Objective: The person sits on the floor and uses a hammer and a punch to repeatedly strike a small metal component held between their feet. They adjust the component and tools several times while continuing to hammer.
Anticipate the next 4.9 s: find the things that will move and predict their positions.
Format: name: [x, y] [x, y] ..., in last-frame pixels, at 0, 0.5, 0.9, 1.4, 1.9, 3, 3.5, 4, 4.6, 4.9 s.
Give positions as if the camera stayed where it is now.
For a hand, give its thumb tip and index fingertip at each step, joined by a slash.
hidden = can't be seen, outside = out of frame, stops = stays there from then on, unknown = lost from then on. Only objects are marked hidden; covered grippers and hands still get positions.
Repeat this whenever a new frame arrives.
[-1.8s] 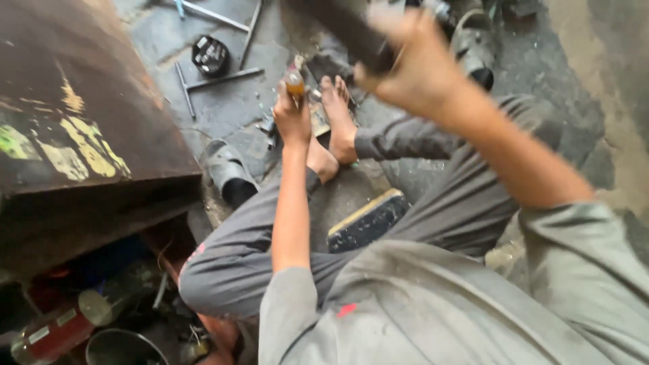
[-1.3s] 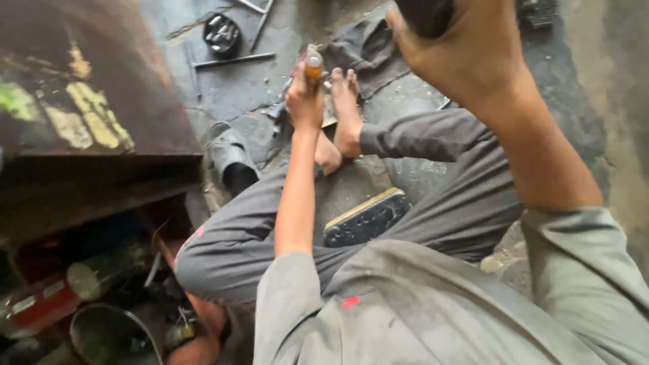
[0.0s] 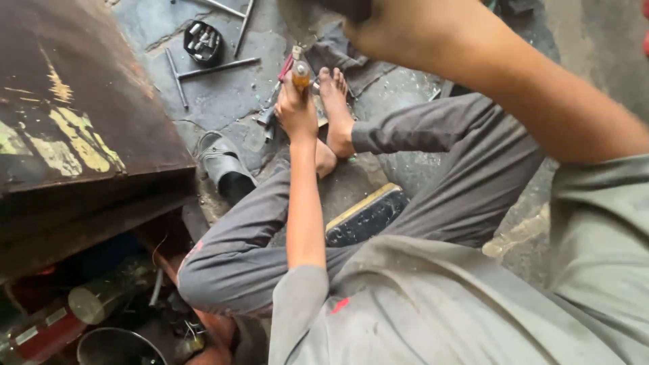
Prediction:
hammer with dark wooden handle: [333, 6] [386, 29] [396, 25] [387, 29] [364, 36] [512, 153] [498, 150] stops
left hand: [308, 85]/[291, 72] [305, 82]/[282, 69] [308, 90]/[293, 73] [301, 91]/[285, 75] [312, 93]/[300, 77] [302, 96]/[276, 78] [290, 76]/[282, 75] [302, 81]/[287, 71] [315, 104]/[294, 95] [301, 87]/[293, 85]
right hand: [366, 37]/[368, 20] [365, 65]/[372, 55] [373, 55]/[388, 42] [371, 53]/[385, 47] [351, 68]/[365, 57] [484, 171]/[492, 175] [474, 173]/[485, 174] stops

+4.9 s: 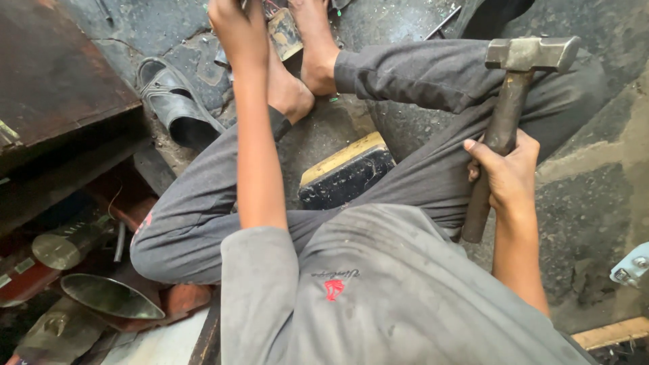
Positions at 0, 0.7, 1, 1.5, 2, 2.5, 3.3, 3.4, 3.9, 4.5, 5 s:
hammer with dark wooden handle: [504, 122] [508, 116] [507, 119] [508, 119] [513, 127] [511, 124] [491, 122] [460, 107] [327, 66] [311, 51] [317, 99]
amber-handled screwdriver used as a punch: hidden [285, 78] [316, 62] [295, 81] [367, 150] [300, 128] [280, 150] [298, 146] [306, 128] [306, 125] [301, 120]
left hand: outside [290, 97]/[290, 75] [365, 83]/[368, 82] [334, 115]/[343, 103] [408, 211]/[417, 204] [327, 139]/[318, 142] [227, 126]/[232, 122] [245, 105]/[256, 108] [281, 100]/[256, 86] [281, 94]/[256, 83] [287, 22]/[272, 10]
right hand: [467, 142]/[480, 146] [471, 139]/[483, 143] [471, 140]/[484, 144] [473, 141]/[486, 143] [475, 147]/[487, 150] [476, 145]/[486, 148] [461, 136]/[474, 140] [444, 135]/[468, 129] [338, 95]/[355, 86] [312, 76]/[314, 44] [277, 40]/[272, 15]

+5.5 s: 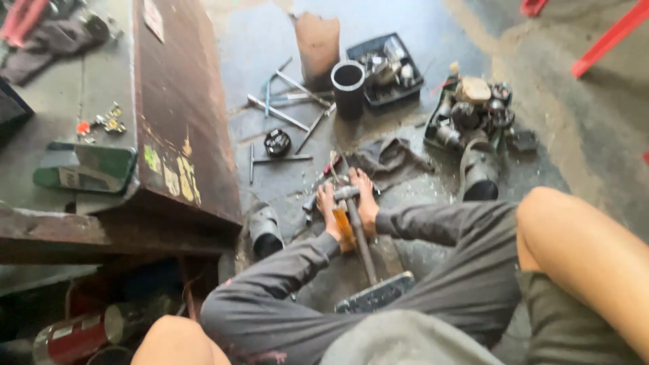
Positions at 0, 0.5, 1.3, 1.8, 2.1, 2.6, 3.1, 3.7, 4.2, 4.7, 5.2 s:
hammer with dark wooden handle: [358, 229] [358, 229] [358, 229] [358, 229] [358, 229] [358, 229] [358, 229] [358, 229] [361, 226] [403, 201] [436, 233]
amber-handled screwdriver used as a punch: [348, 233] [348, 233] [348, 233] [348, 233] [348, 233] [348, 233] [348, 233] [348, 233] [347, 219] [329, 190] [335, 178]
left hand: [350, 186]/[342, 186] [345, 185]/[337, 186] [346, 182]/[334, 185] [339, 181]/[328, 184] [338, 182]/[325, 185] [336, 183]/[325, 188] [338, 187]/[327, 193] [310, 242]/[281, 231] [355, 217]/[334, 212] [329, 182]/[313, 176] [326, 168]/[317, 165]
right hand: [351, 186]/[353, 174] [350, 183]/[353, 171] [343, 176]/[349, 163] [348, 174]/[355, 159] [347, 180]/[354, 164] [348, 172]/[356, 158] [338, 179]/[347, 165] [398, 207]/[398, 171] [357, 255]/[360, 251] [399, 221]/[393, 222] [428, 262]/[432, 262]

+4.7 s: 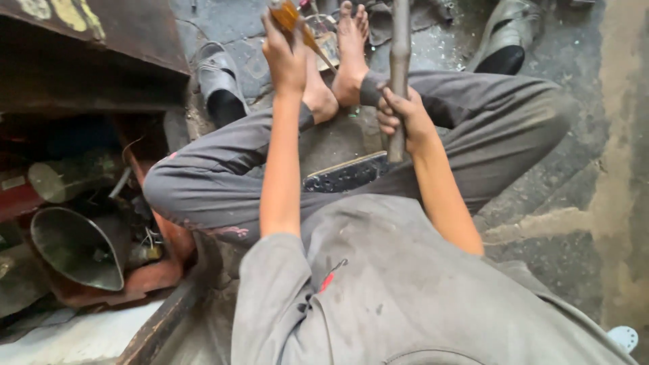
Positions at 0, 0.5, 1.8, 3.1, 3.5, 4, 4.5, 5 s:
hammer with dark wooden handle: [400, 63] [427, 110] [387, 106] [361, 40] [468, 2] outside outside outside
amber-handled screwdriver used as a punch: [302, 33] [311, 14] hidden [319, 6] [319, 9] outside outside [304, 3]
left hand: [302, 20]/[279, 5] outside unknown
right hand: [388, 91]/[380, 89] [409, 141]/[413, 141] [373, 146]/[379, 140] [367, 93]/[381, 86] [399, 45]/[427, 49] [422, 36]/[453, 49] [393, 44]/[413, 27] [399, 73]/[415, 57]

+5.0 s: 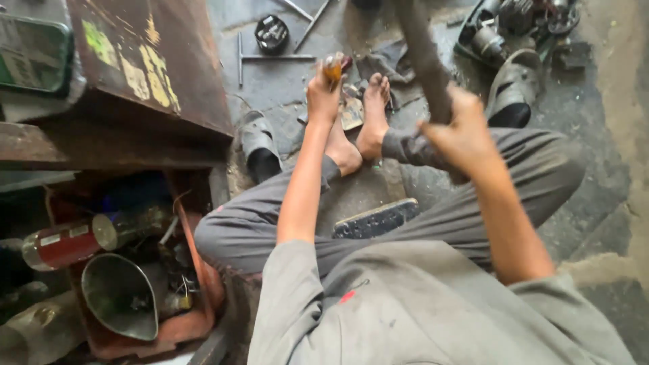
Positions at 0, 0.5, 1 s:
hammer with dark wooden handle: [428, 63] [394, 80] [368, 108]
amber-handled screwdriver used as a punch: [333, 77] [340, 81] [361, 74]
left hand: [345, 74]/[329, 57] [348, 80]/[333, 57] [362, 79]/[356, 66]
right hand: [421, 127]/[434, 114] [394, 140]/[404, 131] [389, 153]/[397, 142]

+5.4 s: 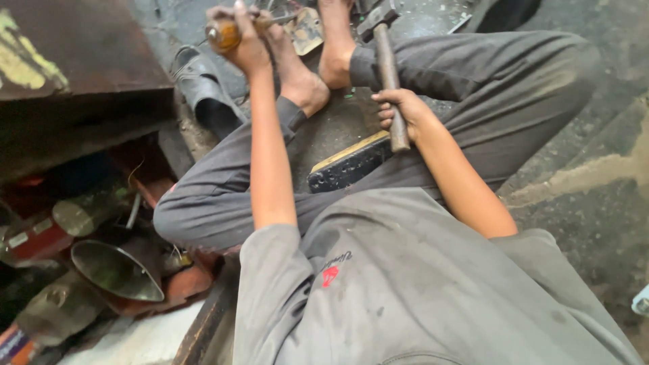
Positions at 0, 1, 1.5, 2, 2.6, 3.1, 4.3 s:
hammer with dark wooden handle: [387, 71] [379, 60] [323, 26] [312, 33] [333, 35] [313, 40] [351, 38]
amber-handled screwdriver used as a punch: [246, 28] outside outside outside outside outside [258, 7]
right hand: [376, 97]/[384, 98] [370, 106]/[378, 98] [332, 81]/[343, 71] [335, 91]/[343, 81] [340, 104]/[347, 90] [338, 102]/[338, 88] [361, 103]/[371, 94]

